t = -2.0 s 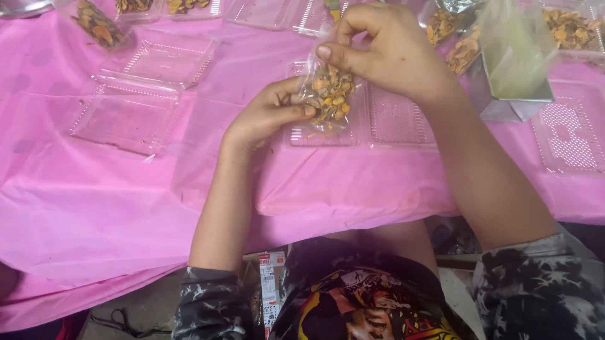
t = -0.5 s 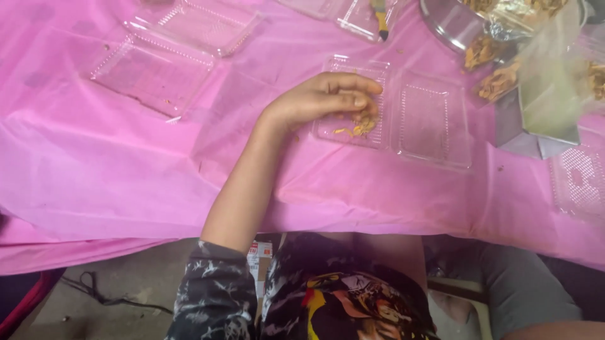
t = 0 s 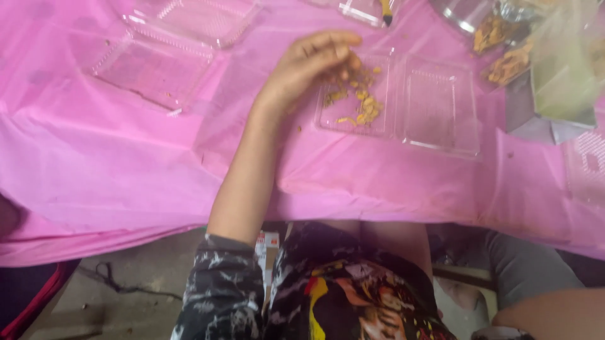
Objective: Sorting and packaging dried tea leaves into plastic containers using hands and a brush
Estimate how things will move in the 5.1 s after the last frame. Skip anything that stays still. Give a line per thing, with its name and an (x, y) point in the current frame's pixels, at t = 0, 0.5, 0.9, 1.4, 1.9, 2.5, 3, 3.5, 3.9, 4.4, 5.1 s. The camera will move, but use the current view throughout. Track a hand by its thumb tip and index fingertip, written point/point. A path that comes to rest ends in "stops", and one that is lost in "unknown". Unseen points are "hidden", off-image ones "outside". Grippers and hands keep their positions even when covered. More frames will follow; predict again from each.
small clear plastic bag of dried tea: hidden (519, 242) (376, 116) (371, 116) (375, 83) (370, 81) (315, 30) (317, 57) (317, 57) (318, 55) (352, 65)
loose orange dried tea pieces: (357, 102) (357, 102) (357, 102) (357, 102) (357, 102) (357, 102) (357, 102) (357, 102) (370, 107) (348, 112) (390, 111)
left hand: (349, 49)/(360, 41) (345, 48)/(356, 42) (356, 97)/(418, 115) (352, 97)/(409, 110) (380, 117)/(383, 56) (386, 109)/(377, 48) (333, 46)/(308, 13) (332, 68)/(302, 48) (329, 72)/(300, 52) (329, 76)/(300, 54) (354, 99)/(343, 42)

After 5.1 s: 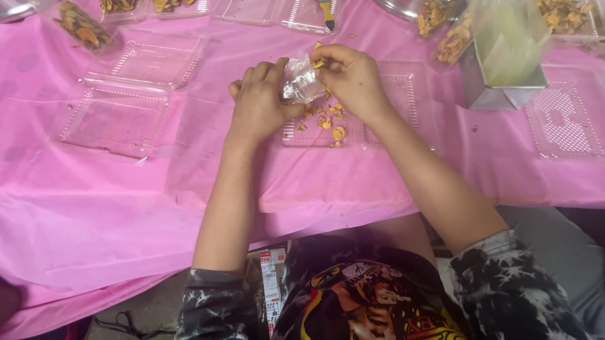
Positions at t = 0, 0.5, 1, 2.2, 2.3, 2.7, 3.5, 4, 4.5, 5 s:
small clear plastic bag of dried tea: (300, 80) (301, 81) (301, 72) (293, 96) (292, 93) (286, 90) (274, 82) (277, 85) (278, 76) (304, 75)
clear plastic clamshell container: (357, 106) (357, 106) (357, 106) (367, 106) (365, 103) (370, 121) stops
loose orange dried tea pieces: (327, 123) (327, 123) (327, 123) (327, 123) (327, 123) (327, 123) (327, 123) (318, 149) (334, 141) (334, 141)
left hand: (310, 111)/(285, 60) (311, 107)/(284, 63) (310, 99)/(284, 51) (297, 71)/(298, 90) (294, 69)/(292, 92) (281, 63)/(297, 78) (263, 51)/(284, 72) (271, 55)/(288, 77) (286, 68)/(281, 49) (316, 98)/(289, 47)
right hand: (322, 72)/(312, 55) (328, 73)/(310, 52) (322, 55)/(305, 36) (303, 82)/(307, 86) (298, 95)/(303, 91) (319, 114)/(322, 118) (332, 118)/(326, 126) (336, 153)/(300, 141) (335, 118)/(318, 120) (329, 60)/(312, 45)

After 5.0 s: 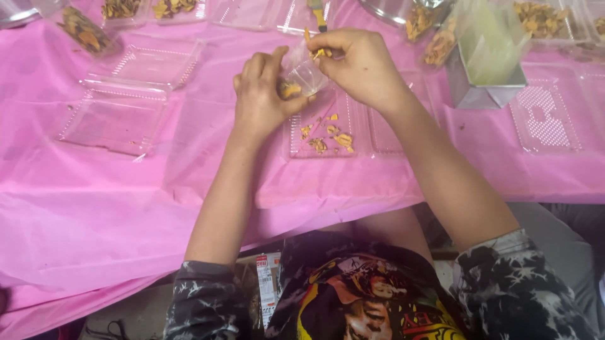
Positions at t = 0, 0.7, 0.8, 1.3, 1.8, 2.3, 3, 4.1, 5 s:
small clear plastic bag of dried tea: (299, 76) (285, 69) (267, 74) (295, 101) (291, 99) (286, 91) (289, 95) (284, 88) (289, 88)
clear plastic clamshell container: (362, 113) (362, 113) (362, 113) (356, 109) (352, 99) stops
loose orange dried tea pieces: (328, 137) (328, 137) (328, 137) (326, 134) (313, 122) (319, 120) (317, 126) (305, 128) (320, 121)
left hand: (310, 98)/(285, 49) (296, 78)/(280, 50) (268, 59)/(269, 56) (301, 80)/(300, 98) (296, 72)/(299, 96) (290, 68)/(291, 92) (293, 67)/(298, 92) (285, 61)/(273, 86) (290, 67)/(285, 83)
right hand: (322, 61)/(306, 46) (342, 34)/(329, 28) (343, 76)/(327, 68) (353, 137)/(352, 143) (317, 142)/(306, 115) (338, 103)/(324, 103) (344, 124)/(321, 111) (307, 136)/(301, 131) (329, 121)/(317, 119)

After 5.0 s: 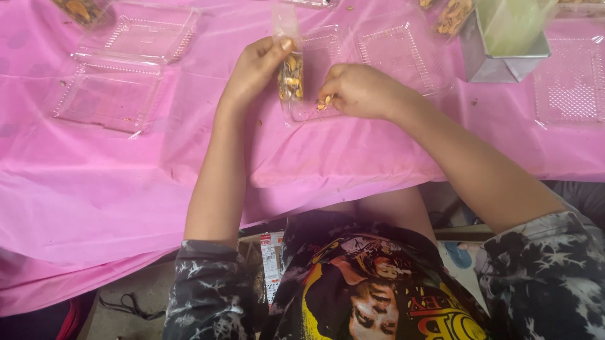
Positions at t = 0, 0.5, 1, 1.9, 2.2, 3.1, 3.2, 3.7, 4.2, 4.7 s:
small clear plastic bag of dried tea: (290, 66) (304, 49) (288, 43) (291, 71) (309, 62) (309, 58) (309, 57) (299, 68) stops
left hand: (291, 42)/(286, 60) (314, 77)/(289, 21) (305, 59)/(284, 30) (305, 56)/(291, 67) (321, 87)/(302, 41) (324, 81)/(297, 60) (323, 81)/(297, 60) (314, 73)/(302, 64) (314, 70)/(296, 69) (315, 72)/(287, 74)
right hand: (334, 102)/(320, 100) (328, 24)/(320, 12) unknown

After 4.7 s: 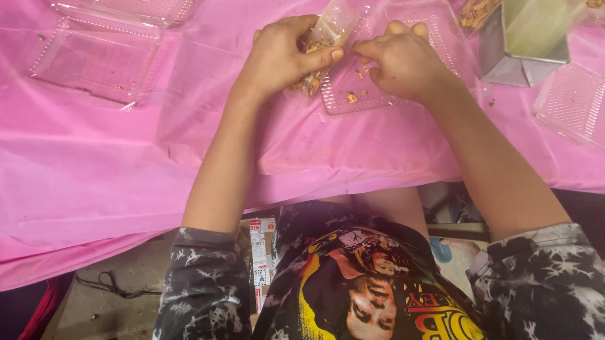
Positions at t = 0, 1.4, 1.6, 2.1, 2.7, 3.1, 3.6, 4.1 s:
small clear plastic bag of dried tea: (322, 49) (327, 36) (330, 38) (334, 40) (334, 39) (339, 46) (335, 39) (333, 39)
left hand: (340, 53)/(308, 51) (341, 63)/(307, 42) (341, 65)/(307, 45) (346, 72)/(319, 40) (344, 71)/(313, 44) (345, 82)/(330, 27) (344, 72)/(315, 42) (345, 71)/(312, 44)
right hand: (379, 69)/(360, 64) (368, 72)/(371, 83) (371, 70)/(377, 78) (382, 14)/(362, 11) (358, 95)/(380, 108) (375, 23)/(374, 29) (356, 92)/(391, 103) (347, 96)/(370, 103)

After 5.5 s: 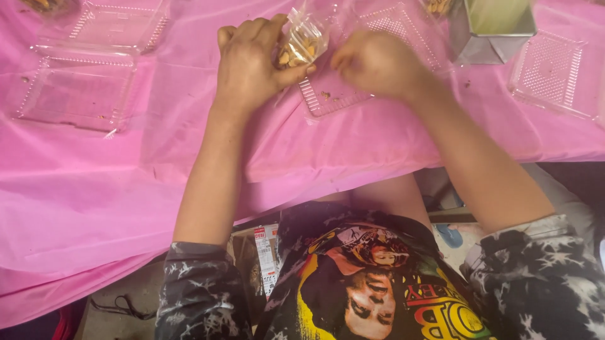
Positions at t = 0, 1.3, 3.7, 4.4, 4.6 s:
small clear plastic bag of dried tea: (302, 43) (300, 42) hidden (417, 144) (417, 156)
left hand: (317, 76)/(285, 28) (315, 76)/(284, 27) (384, 136)/(381, 83) (415, 115)/(421, 104) (426, 125)/(425, 118)

